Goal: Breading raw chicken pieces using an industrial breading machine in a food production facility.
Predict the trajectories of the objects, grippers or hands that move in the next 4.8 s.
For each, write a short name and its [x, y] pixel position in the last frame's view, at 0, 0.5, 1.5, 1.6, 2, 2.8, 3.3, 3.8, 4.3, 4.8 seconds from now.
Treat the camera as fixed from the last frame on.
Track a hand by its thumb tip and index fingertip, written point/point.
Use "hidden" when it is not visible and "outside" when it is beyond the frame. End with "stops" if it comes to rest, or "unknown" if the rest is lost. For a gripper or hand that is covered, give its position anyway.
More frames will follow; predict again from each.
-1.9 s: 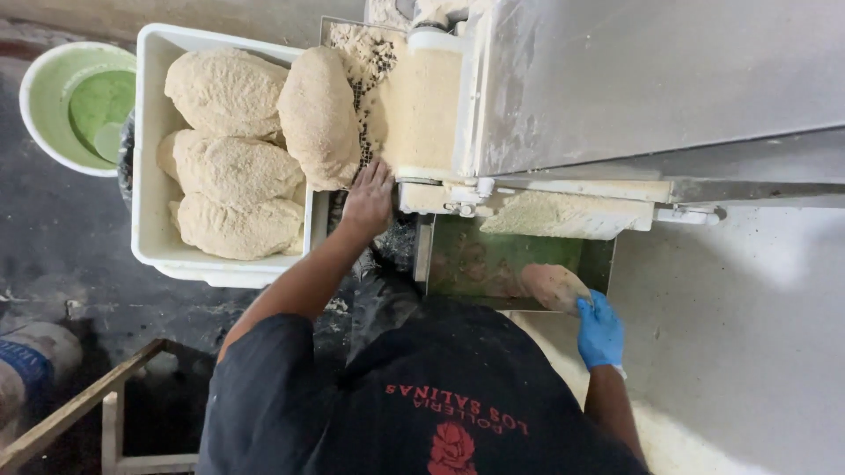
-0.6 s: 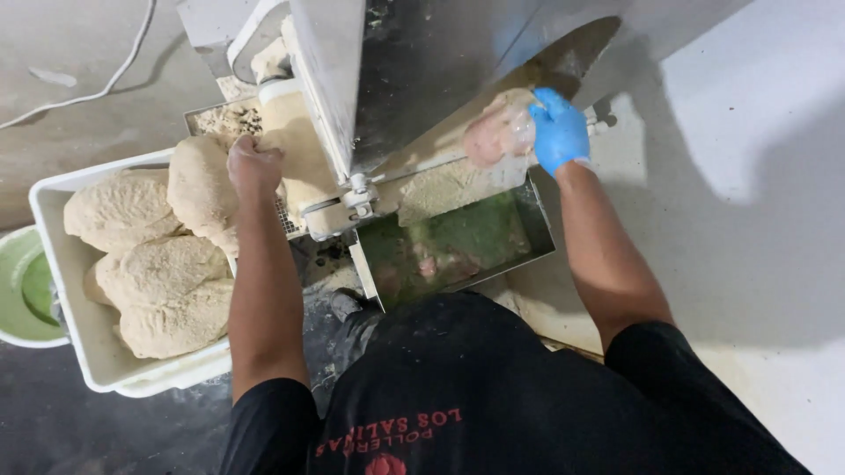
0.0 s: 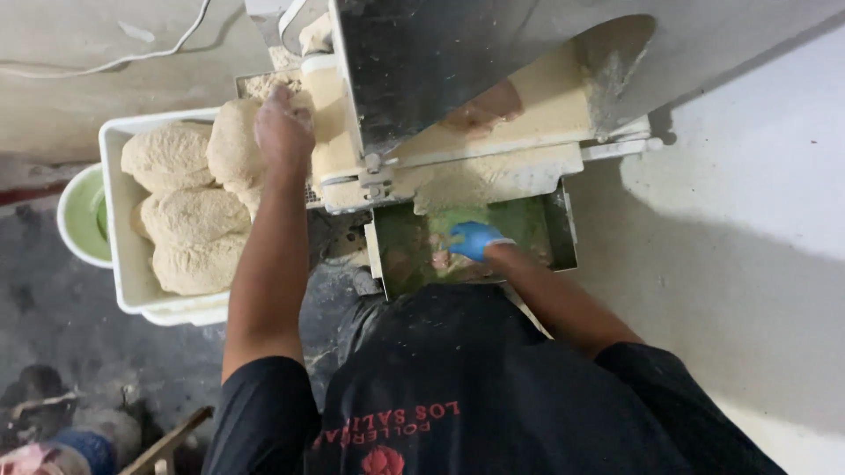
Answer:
chicken fillet: [483, 108] [483, 108] hidden hidden hidden hidden [325, 98] [316, 89] [289, 140] [431, 208]
chicken fillet: hidden hidden [496, 265] [499, 265] [493, 261] [498, 245] [504, 259] [508, 233] [494, 229] [482, 244]
breaded chicken cutlet: [301, 112] [278, 120] [234, 136] stops
right hand: [451, 247]/[453, 230] [493, 266]/[496, 254] [494, 267]/[493, 261] [500, 262]/[500, 255] [499, 253]/[505, 243] [507, 248]/[516, 246] [517, 254]/[518, 262] [526, 231]/[523, 234] [513, 220]/[509, 218] [500, 232]/[496, 227]

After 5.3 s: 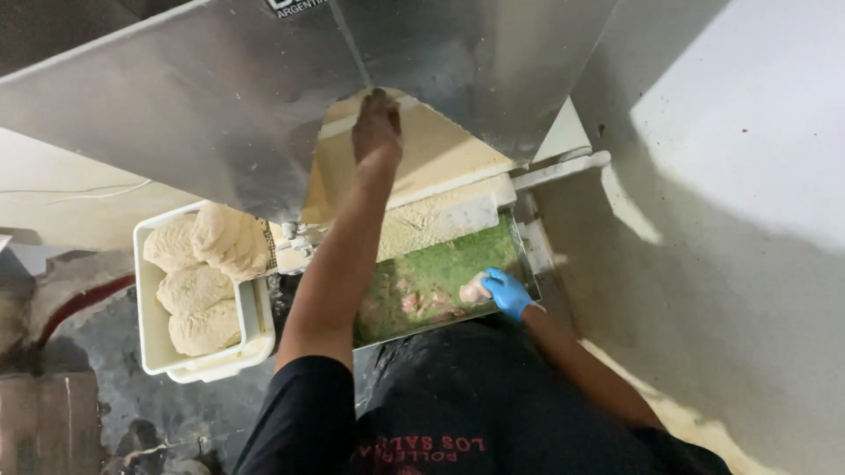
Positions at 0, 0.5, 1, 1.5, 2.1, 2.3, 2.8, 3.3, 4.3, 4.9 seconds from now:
chicken fillet: [379, 148] [372, 165] [372, 165] hidden hidden hidden [289, 190] [268, 182] [199, 148] [216, 223]
chicken fillet: [474, 289] [490, 270] [476, 238] [462, 192] [421, 163] [421, 163] hidden hidden hidden hidden
left hand: [382, 101]/[388, 108] [413, 280]/[406, 266] [395, 296]/[390, 285] [353, 305]/[352, 294] [277, 245]/[273, 243] [283, 195]/[271, 193] [282, 180]/[274, 184] [249, 174]/[253, 171] [176, 130]/[166, 114] [231, 235]/[226, 227]
right hand: [479, 281]/[480, 284] [499, 260]/[498, 254] [490, 227]/[488, 216] [464, 175]/[462, 163] [414, 291]/[417, 282] [442, 300]/[465, 285] [469, 318]/[473, 305] [445, 322]/[459, 302] [448, 310]/[450, 306] [457, 293]/[464, 287]

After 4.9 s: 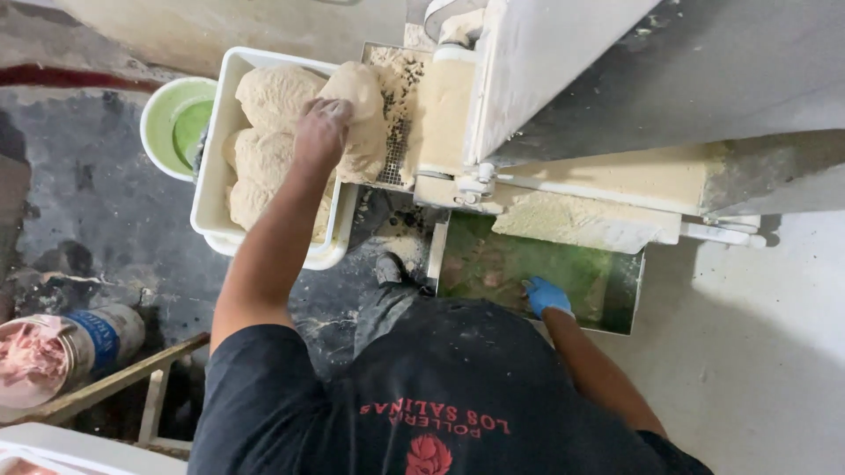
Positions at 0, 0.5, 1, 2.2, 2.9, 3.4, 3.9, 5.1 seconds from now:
chicken fillet: hidden [440, 104] [444, 97] [558, 221] [558, 149] hidden hidden [440, 95]
chicken fillet: hidden hidden [525, 298] [557, 271] [563, 254] [534, 262] [552, 266] [658, 173]
left hand: [349, 125]/[350, 115] [432, 116]/[420, 114] [438, 85]/[424, 72] [563, 215]/[551, 206] [559, 200]/[548, 166] [445, 267]/[438, 251] [568, 199]/[555, 150] [437, 110]/[420, 107]
right hand: [526, 285]/[528, 280] [523, 282]/[526, 282] [531, 273]/[529, 275] [580, 259]/[577, 252] [563, 256]/[559, 249] [542, 261]/[539, 254] [569, 262]/[568, 258] [699, 179]/[706, 168]

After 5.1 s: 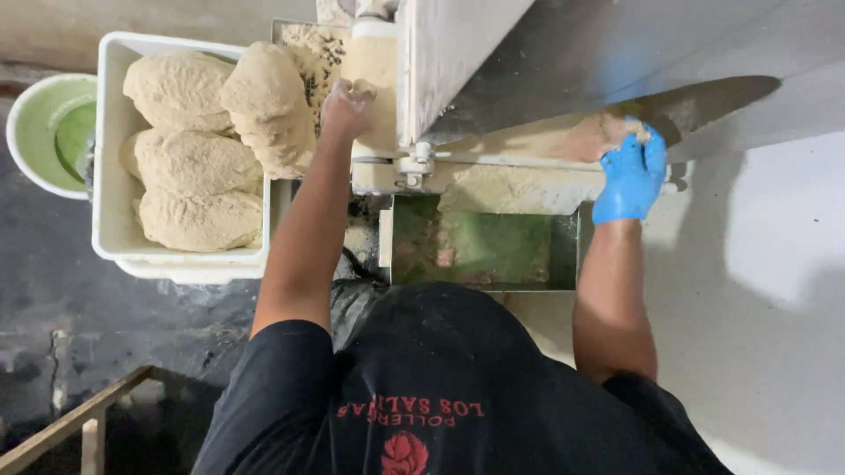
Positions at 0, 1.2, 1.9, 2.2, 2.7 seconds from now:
chicken fillet: [371, 77] [335, 38] [266, 81] [261, 88] [261, 88]
left hand: [370, 92]/[351, 90] [308, 5]/[320, 5] [297, 112]/[293, 89] [374, 122]/[368, 98] [360, 114]/[341, 104]
right hand: [626, 139]/[631, 128] [463, 277]/[475, 259] [477, 268]/[477, 271] [469, 258]/[474, 262] [480, 245]/[487, 252]

